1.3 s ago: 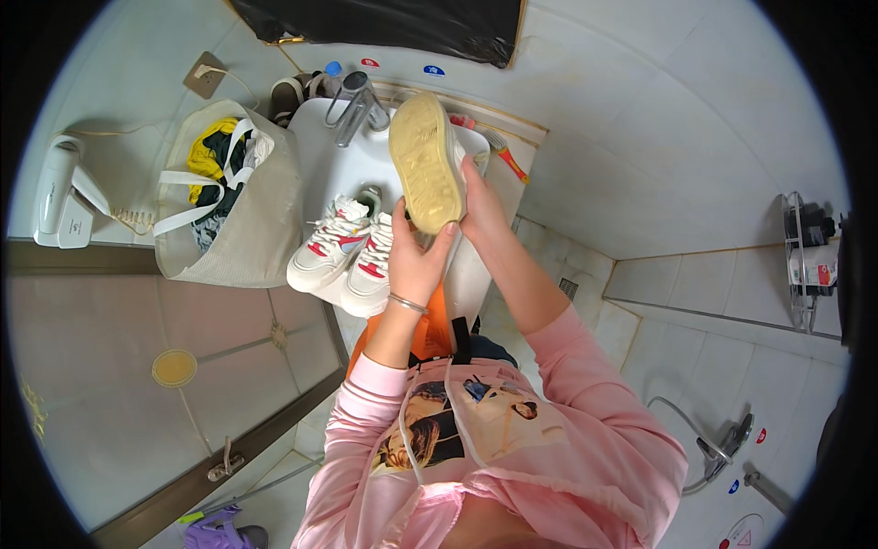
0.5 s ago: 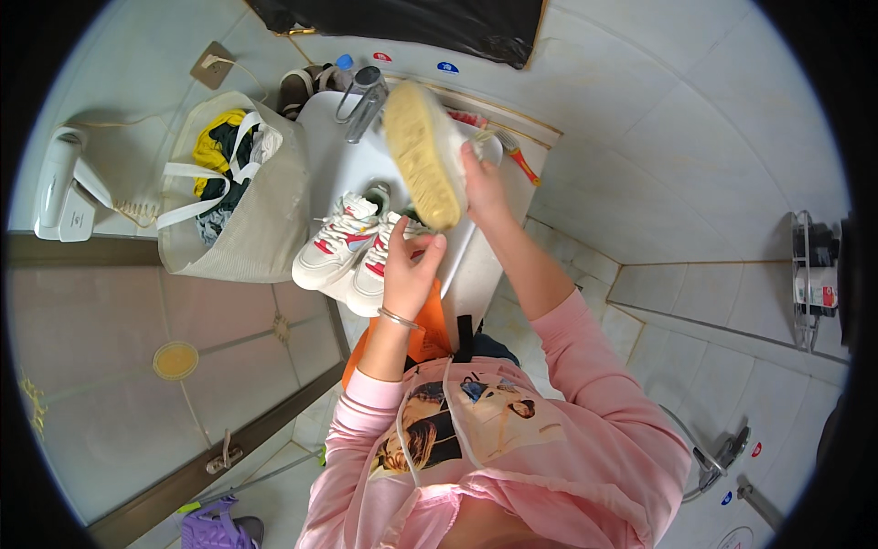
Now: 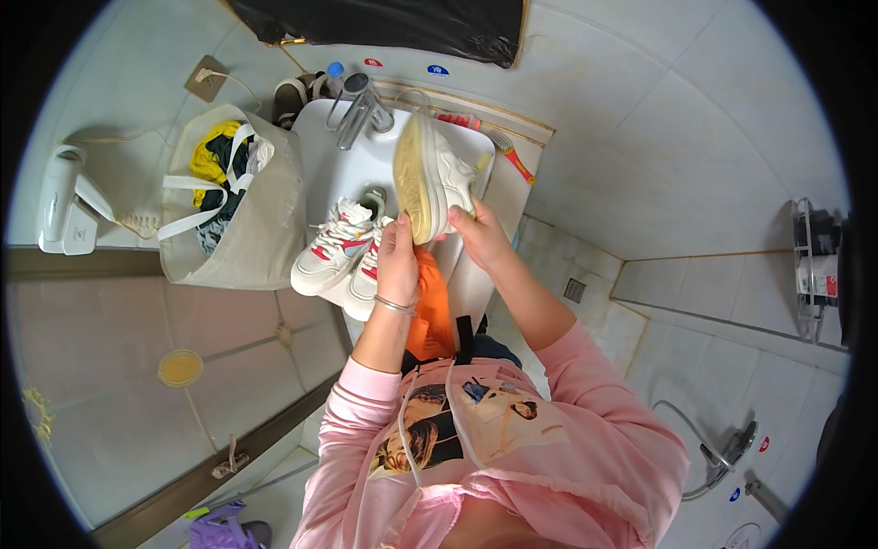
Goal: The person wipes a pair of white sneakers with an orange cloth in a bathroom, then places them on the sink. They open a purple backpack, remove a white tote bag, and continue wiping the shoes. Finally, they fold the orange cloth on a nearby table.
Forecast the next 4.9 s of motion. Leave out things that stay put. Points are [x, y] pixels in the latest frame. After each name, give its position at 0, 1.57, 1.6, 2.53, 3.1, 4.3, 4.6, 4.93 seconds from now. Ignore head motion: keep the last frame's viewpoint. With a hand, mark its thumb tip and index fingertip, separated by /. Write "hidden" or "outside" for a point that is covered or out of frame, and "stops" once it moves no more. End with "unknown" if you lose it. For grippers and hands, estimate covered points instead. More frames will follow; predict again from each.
white sneaker with yellow sole and laces: [432, 178] [407, 189] [408, 188] [437, 148] [435, 162] [447, 188] stops
orange cloth: [427, 309] [426, 316] [426, 316] [423, 321] [418, 324] [319, 381] [262, 373] [229, 353]
left hand: [401, 213]/[422, 211] [431, 219]/[435, 215] [429, 220]/[435, 217] [423, 228]/[419, 221] [416, 235]/[419, 231] [255, 340]/[275, 357] [209, 336]/[221, 337] [206, 313]/[214, 312]
right hand: [453, 203]/[441, 191] [436, 183]/[443, 200] [435, 189]/[441, 201] [493, 138]/[475, 125] [474, 134]/[458, 138] [322, 280]/[300, 264] [263, 328]/[248, 305] [236, 293]/[236, 268]

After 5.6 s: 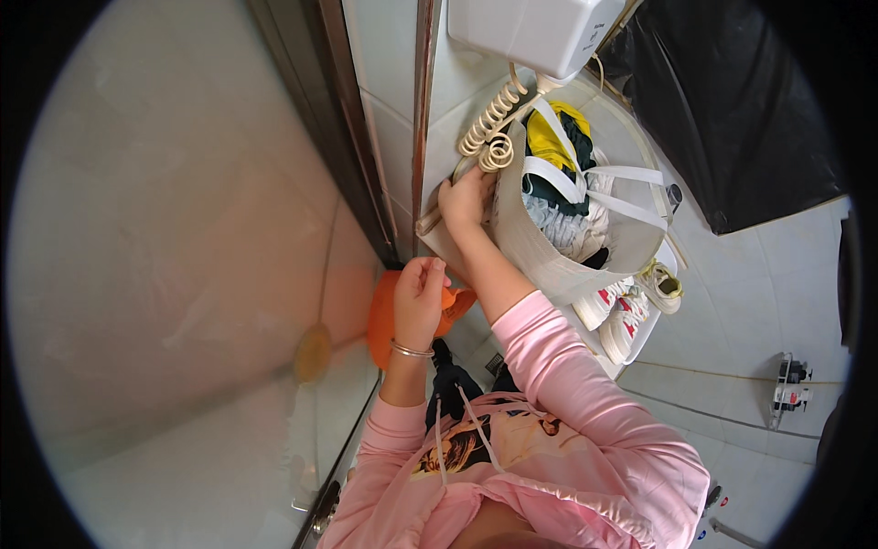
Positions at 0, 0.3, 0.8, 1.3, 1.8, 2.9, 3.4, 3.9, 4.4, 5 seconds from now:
white sneaker with yellow sole and laces: [466, 172] [467, 169] [445, 211] [511, 318] [651, 321] [708, 330] [716, 330] [717, 335] [722, 344] [717, 347]
orange cloth: [398, 313] [414, 309] [442, 312] [429, 339] [593, 396] [658, 387] [668, 379] [677, 380] [691, 390] [686, 390]
left hand: [436, 261]/[445, 266] [442, 254]/[447, 258] [427, 261]/[417, 257] [478, 374]/[457, 311] [647, 357]/[636, 340] [700, 350]/[686, 347] [715, 351]/[700, 349] [720, 354]/[706, 352] [731, 352]/[709, 351] [727, 348]/[706, 349]
right hand: [451, 181]/[483, 160] [445, 185]/[477, 158] [427, 233]/[446, 187] [508, 350]/[503, 230] [691, 341]/[681, 323] [707, 345]/[697, 340] [714, 344]/[706, 335] [711, 349]/[706, 338] [719, 358]/[714, 341] [716, 356]/[711, 344]

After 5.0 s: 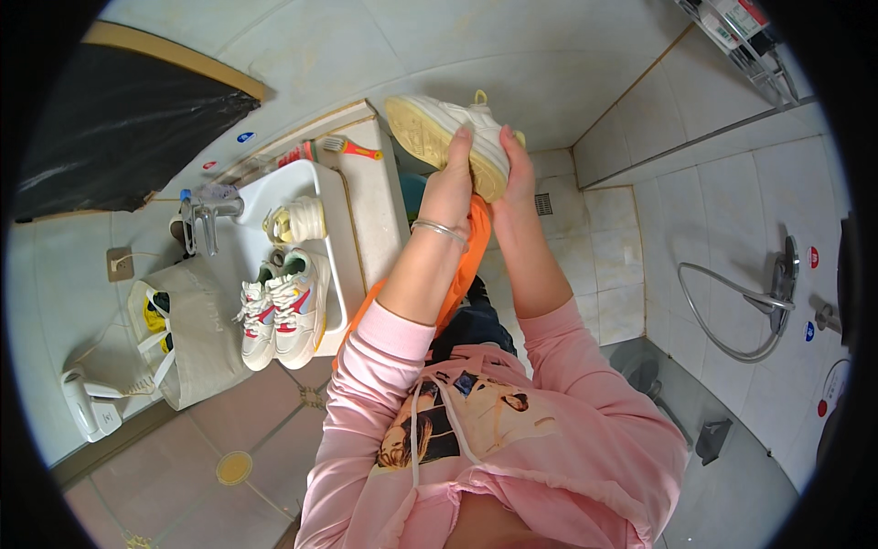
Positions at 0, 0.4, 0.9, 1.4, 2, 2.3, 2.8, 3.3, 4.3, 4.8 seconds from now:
white sneaker with yellow sole and laces: [450, 143] [431, 135] [474, 208] [503, 206] [451, 168] [390, 173] [411, 183] [451, 181] [356, 235] [262, 371]
orange cloth: [464, 264] [428, 286] [414, 307] [423, 304] [434, 296] [427, 297] [427, 304] [443, 289] [346, 354] [348, 389]
left hand: [459, 125]/[474, 145] [432, 170]/[431, 166] [439, 260]/[421, 207] [456, 247]/[449, 194] [441, 209]/[444, 196] [375, 202]/[409, 192] [376, 200]/[417, 197] [428, 172]/[472, 178] [451, 273]/[404, 249] [345, 379]/[305, 352]
right hand: [503, 128]/[478, 124] [515, 128]/[489, 140] [475, 170]/[453, 176] [500, 169]/[480, 176] [535, 154]/[530, 179] [542, 153]/[513, 153] [448, 242]/[441, 208] [501, 165]/[479, 182] [482, 180]/[453, 181] [352, 295]/[329, 276]

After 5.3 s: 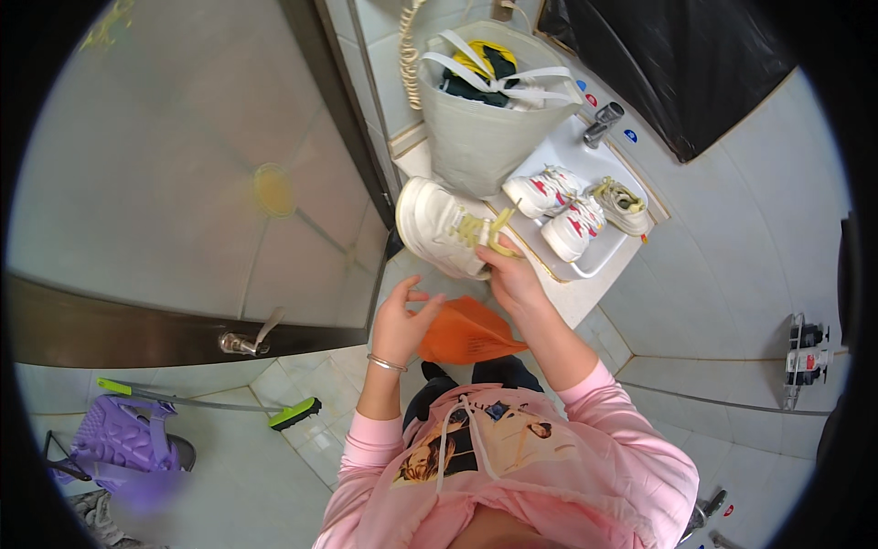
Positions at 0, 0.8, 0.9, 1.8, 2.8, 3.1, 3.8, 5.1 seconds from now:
white sneaker with yellow sole and laces: [450, 231] [408, 145] [409, 145] [415, 137] stops
orange cloth: [466, 332] [385, 243] [388, 231] [388, 193] [494, 243] [564, 233] [570, 219] [395, 363]
left hand: [442, 299]/[417, 278] [383, 189]/[366, 190] [387, 181]/[371, 183] [405, 168]/[396, 170] [521, 199]/[528, 186] [584, 188]/[582, 169] [574, 169]/[558, 139] [302, 400]/[290, 382]
right hand: [479, 248]/[476, 227] [417, 158]/[420, 156] [421, 157]/[422, 157] [413, 161]/[425, 161] [518, 198]/[509, 192] [582, 184]/[570, 180] [574, 173]/[560, 179] [393, 375]/[378, 375]

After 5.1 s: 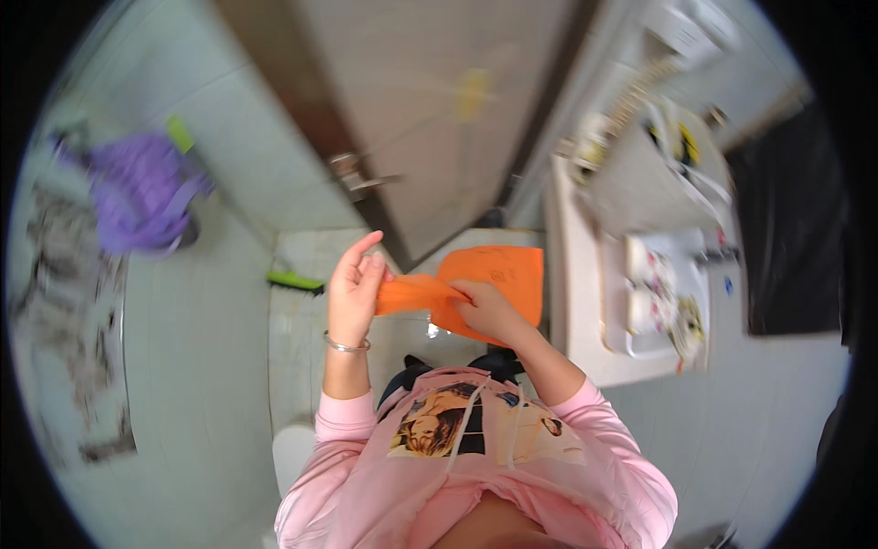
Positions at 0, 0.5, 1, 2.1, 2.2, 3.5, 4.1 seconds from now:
orange cloth: [473, 290] [259, 335] [199, 322] [149, 291] [148, 292] [149, 298] [140, 301]
purple backpack: [141, 192] [141, 192] [162, 185] [190, 165] [187, 165] [181, 182] [170, 182]
left hand: [380, 254]/[379, 233] [205, 318]/[202, 309] [175, 262]/[161, 278] [121, 267]/[129, 267] [121, 266]/[129, 266] [132, 254]/[123, 251] [136, 247]/[126, 251]
right hand: [456, 300]/[442, 291] [270, 343]/[260, 314] [150, 254]/[138, 202] [145, 198]/[156, 165] [145, 200]/[156, 167] [91, 170]/[91, 156] [108, 229]/[111, 179]

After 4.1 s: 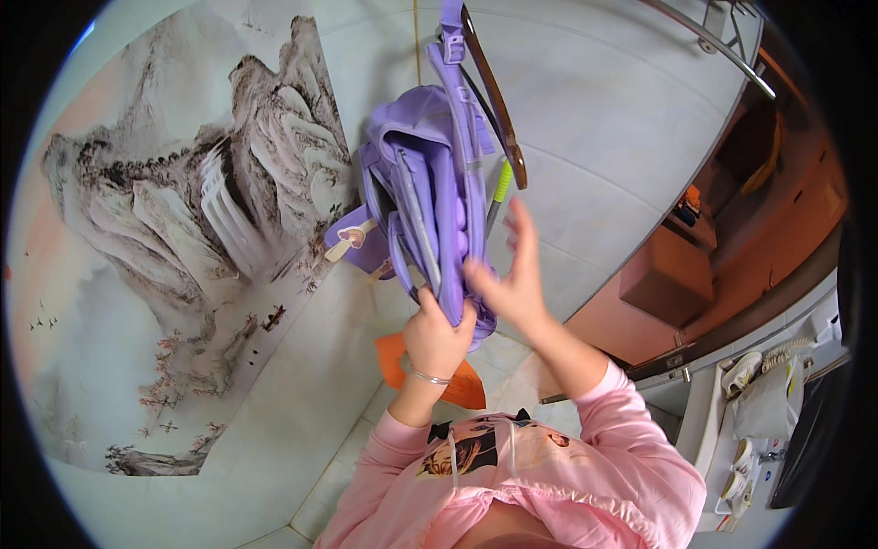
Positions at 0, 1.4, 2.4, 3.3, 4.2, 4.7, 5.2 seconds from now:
orange cloth: [436, 373] [459, 377] [487, 354] [508, 356] [511, 359] [516, 381] [498, 382]
purple backpack: [427, 206] [464, 219] [503, 236] [528, 246] [555, 252] [531, 235] [514, 224]
left hand: [470, 302]/[437, 288] [471, 308]/[465, 307] [444, 268]/[455, 269] [472, 242]/[471, 245] [521, 286]/[513, 285] [529, 318]/[526, 311] [527, 338]/[520, 330]
right hand: [469, 254]/[519, 196] [555, 254]/[574, 217] [518, 334]/[520, 330] [510, 316]/[501, 318] [564, 339]/[550, 349] [587, 270]/[588, 293] [503, 270]/[521, 264]

